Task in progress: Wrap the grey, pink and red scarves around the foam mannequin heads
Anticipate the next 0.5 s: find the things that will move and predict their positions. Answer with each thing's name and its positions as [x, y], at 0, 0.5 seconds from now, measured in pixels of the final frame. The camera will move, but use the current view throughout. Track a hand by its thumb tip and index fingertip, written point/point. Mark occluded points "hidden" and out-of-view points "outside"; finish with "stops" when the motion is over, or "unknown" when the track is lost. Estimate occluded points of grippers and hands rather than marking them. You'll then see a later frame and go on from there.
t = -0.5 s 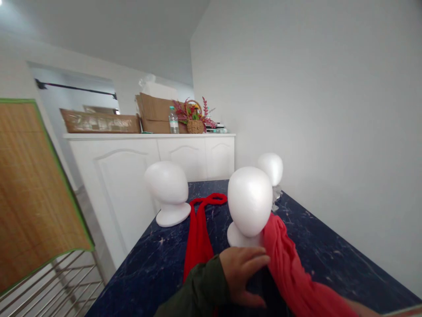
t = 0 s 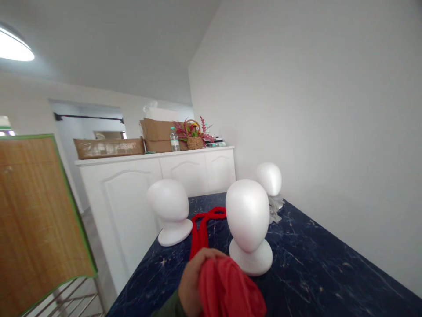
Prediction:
pink scarf: [228, 289] [209, 246]
left hand: [219, 268]/[222, 265] [207, 234]/[209, 225]

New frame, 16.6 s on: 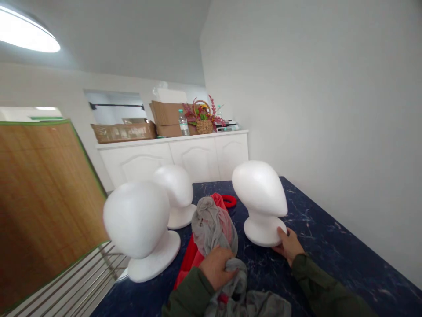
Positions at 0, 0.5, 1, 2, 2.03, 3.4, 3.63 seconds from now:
grey scarf: [224, 255] [224, 264] [215, 257] [226, 274] [230, 270] [219, 294] [223, 298]
left hand: [237, 273]/[236, 263] [236, 265]/[236, 257] outside/[260, 303] unknown
right hand: [278, 226]/[283, 226] [274, 253]/[278, 259] [217, 252]/[226, 249] [231, 214]/[236, 217] [233, 211]/[238, 214] unknown

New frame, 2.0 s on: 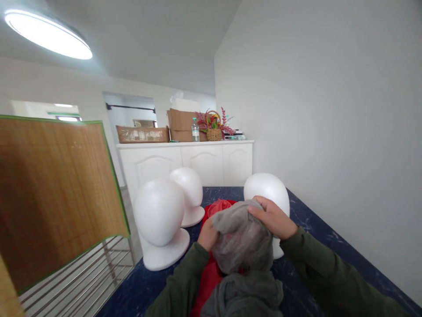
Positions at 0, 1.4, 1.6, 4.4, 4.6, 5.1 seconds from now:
grey scarf: [244, 255] [244, 260] [244, 267] [301, 259] [298, 264] [294, 270]
left hand: [222, 216]/[227, 210] [220, 191]/[227, 193] [225, 206]/[230, 214] unknown

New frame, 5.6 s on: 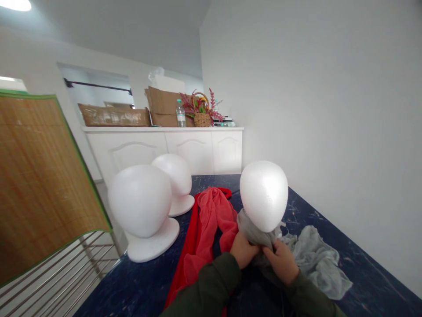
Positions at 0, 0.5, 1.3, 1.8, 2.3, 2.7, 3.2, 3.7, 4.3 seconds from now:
white foam mannequin head: [264, 202] [264, 202] [264, 202] [273, 184] [274, 170] [281, 171] stops
pink scarf: [210, 229] [210, 229] [210, 229] [210, 229] [210, 229] [210, 229] [215, 219] [230, 217] [233, 241]
grey scarf: [280, 248] [267, 247] [261, 252] [266, 236] [274, 206] [275, 205] [274, 196] [280, 203] [280, 203]
left hand: [266, 244]/[263, 223] [246, 232]/[248, 223] [245, 232]/[248, 227] [251, 237]/[246, 218] [255, 252]/[253, 231] [254, 251]/[254, 234] [212, 221]/[208, 218] [243, 235]/[245, 229] [226, 211]/[234, 218]
right hand: [265, 245]/[261, 244] [284, 237]/[280, 230] [281, 234]/[276, 230] [283, 212]/[280, 209] [286, 189]/[288, 188] [288, 194]/[287, 191] [267, 204]/[270, 194] [243, 206]/[228, 213] [237, 222]/[226, 226]

